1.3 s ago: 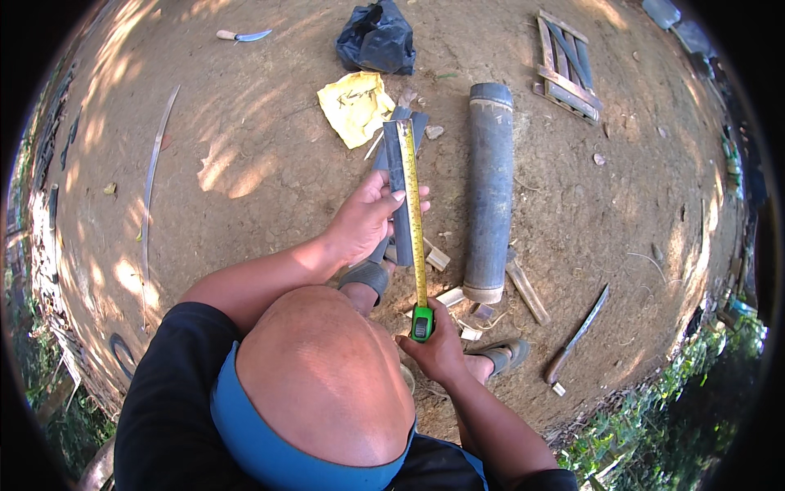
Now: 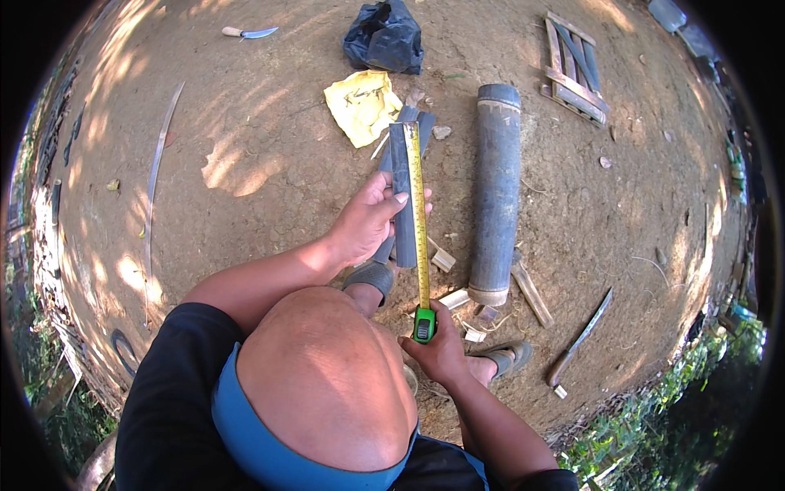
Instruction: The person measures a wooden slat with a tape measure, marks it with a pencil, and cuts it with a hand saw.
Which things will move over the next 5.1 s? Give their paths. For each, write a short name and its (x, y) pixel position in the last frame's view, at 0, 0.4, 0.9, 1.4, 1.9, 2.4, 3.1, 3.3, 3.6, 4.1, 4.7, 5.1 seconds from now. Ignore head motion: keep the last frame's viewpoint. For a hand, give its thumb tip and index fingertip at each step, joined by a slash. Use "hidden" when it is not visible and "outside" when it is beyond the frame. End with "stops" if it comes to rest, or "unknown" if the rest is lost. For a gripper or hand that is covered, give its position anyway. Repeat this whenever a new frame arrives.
green tape measure with yellow blade: (424, 324) (427, 324) (441, 324) (540, 330) (495, 321) (491, 309) (490, 295) stops
short dark bamboo slat: (402, 195) (404, 196) (398, 201) (361, 225) (326, 231) (317, 236) (336, 240) stops
left hand: (405, 192)/(411, 176) (408, 192)/(414, 175) (397, 198)/(401, 185) (356, 221)/(351, 210) (316, 218)/(320, 215) (336, 228)/(333, 226) (354, 238)/(351, 233) stops
right hand: (402, 341)/(428, 305) (404, 341)/(430, 305) (418, 336)/(445, 307) (521, 331)/(547, 321) (486, 333)/(503, 301) (495, 330)/(489, 295) (495, 316)/(488, 283) stops

